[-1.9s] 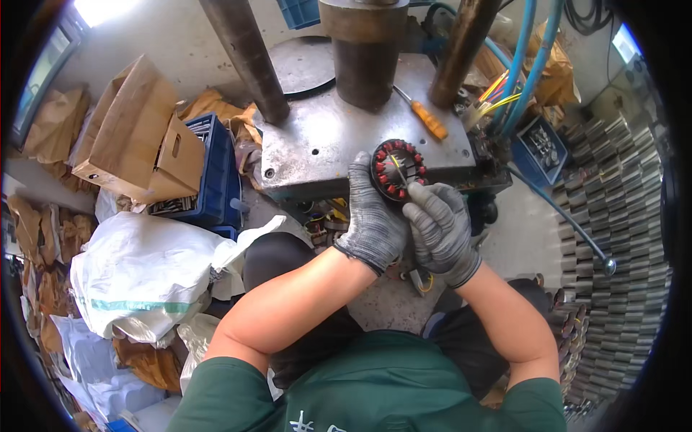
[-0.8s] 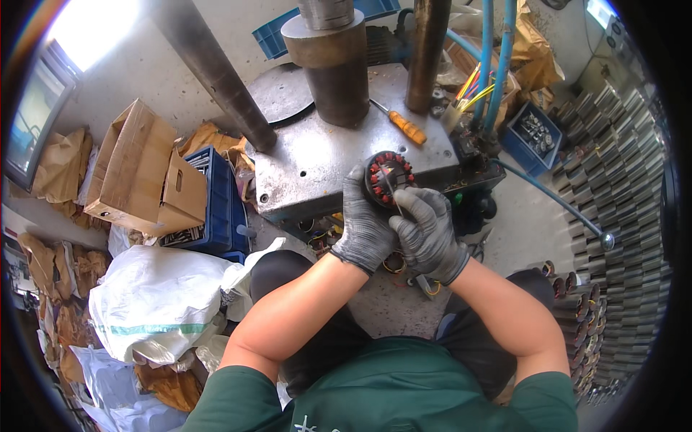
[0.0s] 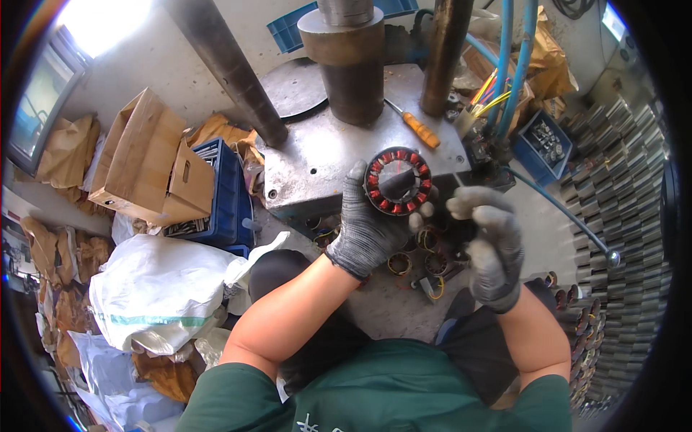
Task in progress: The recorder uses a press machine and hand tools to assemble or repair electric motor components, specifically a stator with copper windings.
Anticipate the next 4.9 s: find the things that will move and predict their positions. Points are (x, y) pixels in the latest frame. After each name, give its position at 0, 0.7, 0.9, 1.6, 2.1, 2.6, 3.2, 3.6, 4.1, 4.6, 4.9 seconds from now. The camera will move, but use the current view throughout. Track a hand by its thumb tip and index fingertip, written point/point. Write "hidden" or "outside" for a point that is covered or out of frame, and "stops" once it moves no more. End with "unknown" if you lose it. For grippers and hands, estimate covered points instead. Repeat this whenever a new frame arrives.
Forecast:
stator with copper windings: (397, 181) (410, 188) (416, 191) (418, 196) (416, 197) (421, 200) (404, 189) (399, 184) (407, 192) (409, 193) (416, 195)
thin metal rod: (467, 192) (472, 224) (461, 222) (458, 226) (469, 226) (460, 226) (464, 223) (457, 223) (447, 219) (444, 215) (449, 212)
left hand: (354, 157)/(419, 164) (358, 163)/(421, 168) (373, 164)/(422, 170) (385, 173)/(421, 176) (393, 177)/(419, 178) (408, 185)/(424, 183) (375, 161)/(413, 171) (353, 158)/(423, 165) (359, 164)/(426, 172) stops
right hand: (472, 241)/(472, 212) (475, 242)/(480, 223) (470, 245)/(472, 231) (461, 237)/(459, 228) (466, 233)/(466, 224) (454, 243)/(452, 226) (467, 236)/(465, 228) (464, 242)/(462, 233) (455, 233)/(453, 225) (452, 229)/(448, 222) (457, 226)/(453, 223)

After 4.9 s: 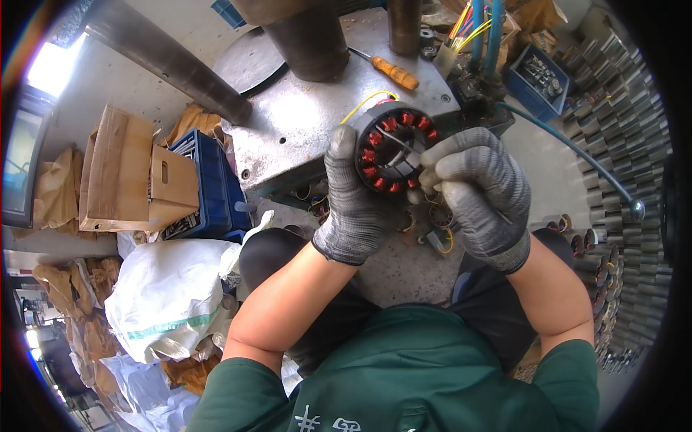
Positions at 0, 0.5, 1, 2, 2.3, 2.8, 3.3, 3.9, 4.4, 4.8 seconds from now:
stator with copper windings: (396, 147) (383, 141) (394, 146) (401, 149) (397, 152) (407, 154) (368, 108) (363, 122) (406, 154) (414, 175)
thin metal rod: (435, 164) (481, 150) (481, 156) (496, 173) (498, 164) (510, 151) (504, 124) (499, 131) (504, 132) (508, 156)
left hand: (322, 123)/(407, 124) (321, 117)/(413, 119) (326, 117)/(410, 125) (349, 114)/(417, 130) (343, 115)/(422, 135) (353, 121)/(418, 134) (384, 138)/(360, 74) (382, 137)/(355, 116) (422, 169)/(416, 138) (420, 185)/(418, 151)
right hand: (447, 180)/(441, 177) (511, 181)/(506, 165) (507, 175)/(497, 162) (502, 183)/(489, 161) (518, 187)/(500, 155) (501, 144)/(495, 118) (507, 106)/(483, 98) (490, 114)/(474, 109) (496, 139)/(491, 115) (487, 161)/(485, 136)

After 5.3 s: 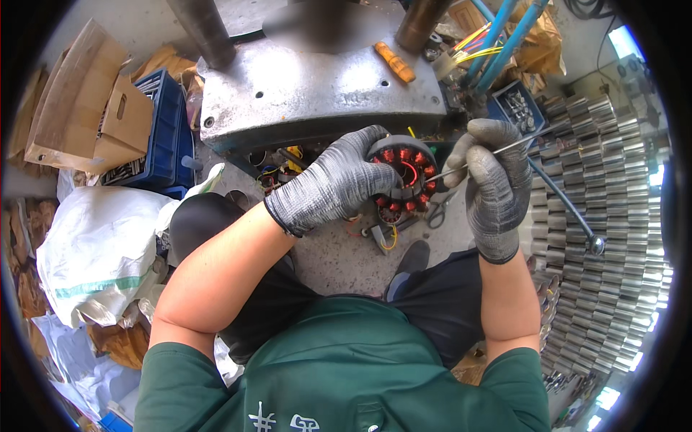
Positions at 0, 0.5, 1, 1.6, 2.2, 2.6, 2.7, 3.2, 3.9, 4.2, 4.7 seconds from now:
stator with copper windings: (402, 174) (398, 177) (402, 188) (405, 181) (382, 109) (376, 88) (374, 91) (359, 87) (325, 77) (336, 80) (344, 86)
thin metal rod: (492, 153) (494, 150) (477, 146) (505, 138) (475, 124) (451, 97) (463, 106) (450, 151) (377, 140) (363, 141) (353, 138)
left hand: (392, 178)/(399, 151) (391, 182)/(397, 157) (392, 197)/(398, 161) (400, 186)/(409, 165) (378, 106)/(392, 109) (319, 57)/(379, 94) (318, 57)/(378, 90) (358, 105)/(334, 78) (315, 78)/(332, 46) (315, 91)/(340, 58) (327, 100)/(353, 56)
right hand: (478, 154)/(472, 121) (483, 148)/(482, 118) (471, 144)/(460, 122) (512, 134)/(501, 109) (468, 119)/(458, 112) (461, 111)/(464, 99) (472, 116)/(474, 102) (455, 165)/(457, 143) (382, 156)/(378, 143) (359, 157)/(355, 142) (352, 147)/(345, 129)

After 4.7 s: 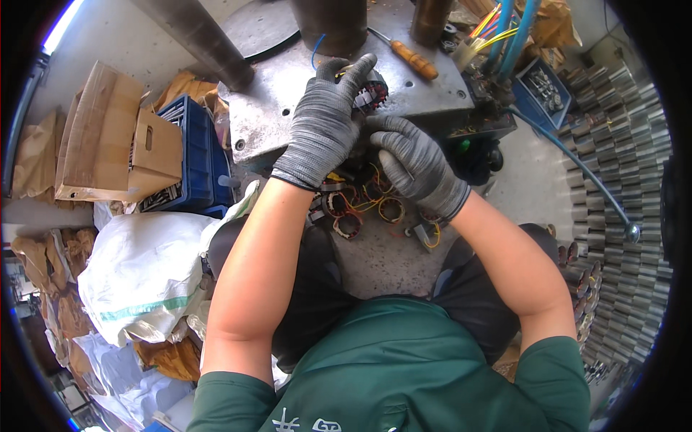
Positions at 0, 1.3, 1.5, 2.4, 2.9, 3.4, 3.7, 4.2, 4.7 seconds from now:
stator with copper windings: (368, 93) (319, 71) (314, 71) (466, 103) (452, 146) (453, 154) (444, 147) (453, 141) (458, 142)
thin metal rod: (384, 146) (403, 93) (400, 84) stops
left hand: (353, 108)/(371, 61) (317, 83)/(294, 59) (311, 86)/(295, 66) (414, 130)/(412, 117) (427, 142)/(438, 127) (436, 145)/(433, 124) (444, 147)/(428, 127) (445, 151)/(421, 104) (455, 187)/(451, 118)
right hand: (384, 154)/(375, 137) (409, 122)/(402, 106) (404, 115)/(397, 94) (500, 108)/(469, 81) (487, 131)/(441, 116) (478, 142)/(436, 125) (469, 160)/(446, 113) (490, 125)/(445, 111) (496, 127)/(451, 113)

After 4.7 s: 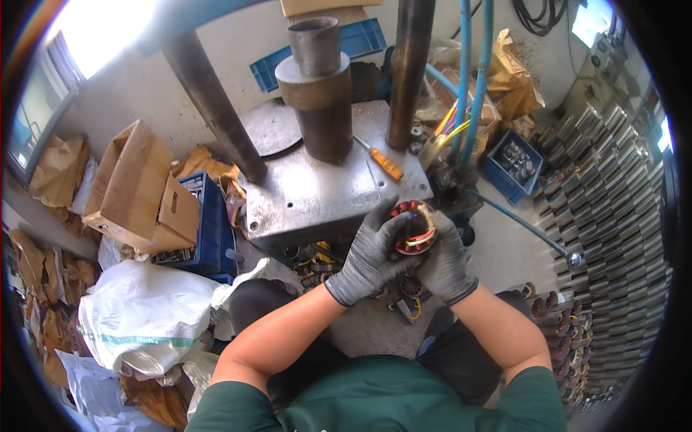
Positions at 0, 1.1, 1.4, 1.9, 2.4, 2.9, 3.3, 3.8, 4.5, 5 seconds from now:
stator with copper windings: (412, 227) (318, 19) (312, 19) (317, 18) stops
shiny steel cylinder sleeve: hidden hidden hidden hidden hidden hidden hidden hidden (203, 313) (262, 185)
press lever with ball knob: (528, 226) (528, 226) (528, 226) (528, 226) (528, 226) (528, 226) (501, 212) (528, 218) (510, 169) (504, 176)
left hand: (417, 261)/(409, 210) (320, 20)/(308, 11) (310, 28)/(297, 20) (314, 36)/(295, 29) (300, 205)/(295, 175) (282, 239)/(272, 219) (282, 312)/(278, 304) (295, 296)/(288, 285) (183, 328)/(178, 318) (238, 188)/(250, 157)
right hand: (440, 212)/(410, 206) (403, 208)/(380, 210) (395, 210)/(373, 214) (388, 232)/(372, 223) (432, 239)/(421, 213) (439, 251)/(428, 232) (552, 253)/(545, 234) (574, 251)/(585, 231) (555, 137)/(574, 123) (547, 143)/(573, 129)

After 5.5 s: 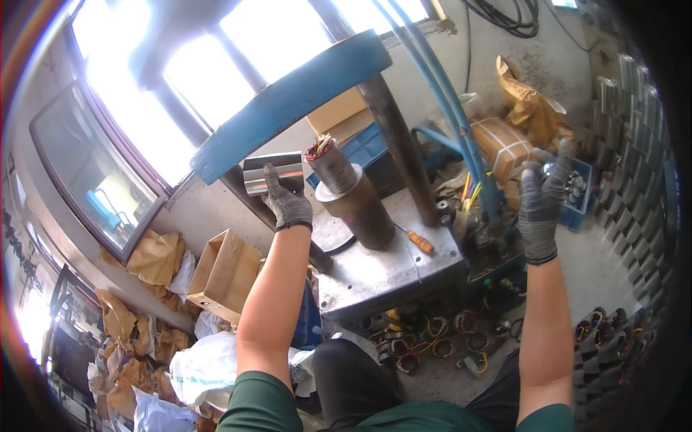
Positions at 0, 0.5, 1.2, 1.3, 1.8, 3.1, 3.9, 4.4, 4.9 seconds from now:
shiny steel cylinder sleeve: (274, 174) (283, 147) (305, 128) (306, 128) (306, 128) (315, 127) (319, 130) (320, 129) (321, 136)
press lever with ball knob: (512, 225) (509, 225) (512, 228) (518, 222) (527, 231) (540, 280) (538, 276) (539, 220) (538, 280)
left hand: (271, 164)/(268, 172) (279, 131)/(276, 141) (315, 120)/(291, 117) (314, 123)/(290, 120) (328, 137)/(297, 130) (343, 152)/(324, 151) (346, 152)/(318, 147) stops
right hand: (531, 171)/(561, 139) (527, 174)/(552, 143) (530, 173)/(539, 156) (538, 168)/(541, 159) (541, 184)/(540, 176) (543, 333)/(556, 334) (545, 324)/(554, 323) (547, 174)/(540, 165) (543, 340)/(550, 338)

